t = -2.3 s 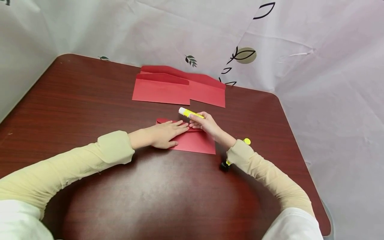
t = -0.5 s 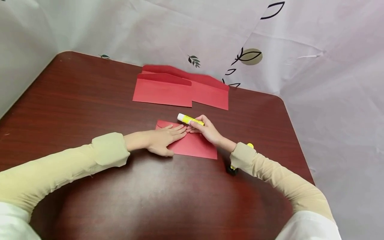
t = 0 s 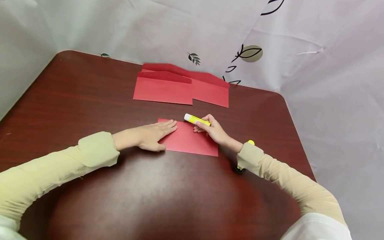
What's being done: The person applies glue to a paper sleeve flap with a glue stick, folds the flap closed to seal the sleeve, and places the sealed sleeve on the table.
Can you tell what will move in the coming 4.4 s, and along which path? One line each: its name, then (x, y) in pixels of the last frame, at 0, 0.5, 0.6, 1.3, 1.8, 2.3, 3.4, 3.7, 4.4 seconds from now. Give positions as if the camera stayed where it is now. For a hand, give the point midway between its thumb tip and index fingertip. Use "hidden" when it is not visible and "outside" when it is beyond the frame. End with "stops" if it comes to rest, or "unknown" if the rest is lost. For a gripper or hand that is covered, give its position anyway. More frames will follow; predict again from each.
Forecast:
yellow and white glue stick: (197, 121) (204, 122) (205, 122) (208, 123) (204, 120) (194, 119) (204, 123) (209, 122) (217, 117)
left hand: (169, 137) (158, 134) (157, 134) (157, 135) (166, 133) (183, 142) (167, 139) (160, 137) (160, 131)
right hand: (195, 122) (202, 123) (204, 124) (207, 124) (202, 120) (192, 119) (202, 125) (208, 124) (218, 120)

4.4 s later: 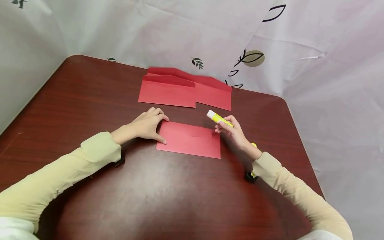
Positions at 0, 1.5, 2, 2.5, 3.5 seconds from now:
yellow and white glue stick: (220, 119) (235, 129) (238, 132) (235, 131) (231, 134)
red paper envelope: (190, 139) (118, 117) hidden hidden (105, 138)
left hand: (164, 132) (82, 99) unknown
right hand: (220, 122) (236, 133) (239, 135) (236, 135) (232, 137)

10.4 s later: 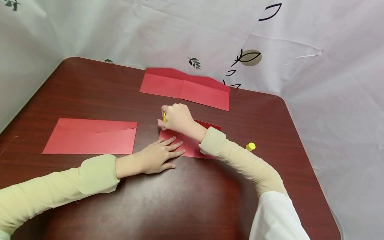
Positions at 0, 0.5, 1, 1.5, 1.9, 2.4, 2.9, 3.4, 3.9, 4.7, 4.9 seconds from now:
yellow and white glue stick: (164, 119) (165, 121) (174, 121) (184, 123) (196, 125) (209, 126) (219, 128) (223, 128) (221, 126) (203, 123) (198, 122)
right hand: (159, 118) (161, 119) (170, 120) (180, 122) (191, 124) (205, 126) (215, 128) (219, 128) (217, 126) (199, 123) (194, 122)

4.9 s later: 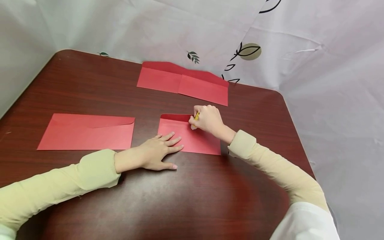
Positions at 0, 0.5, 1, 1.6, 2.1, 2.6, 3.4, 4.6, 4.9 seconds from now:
yellow and white glue stick: (197, 118) (185, 117) (171, 115) (160, 115) (160, 116) (164, 118) (176, 120) (198, 124) (206, 125)
right hand: (193, 118) (180, 116) (167, 115) (156, 114) (155, 116) (160, 118) (172, 120) (194, 124) (202, 125)

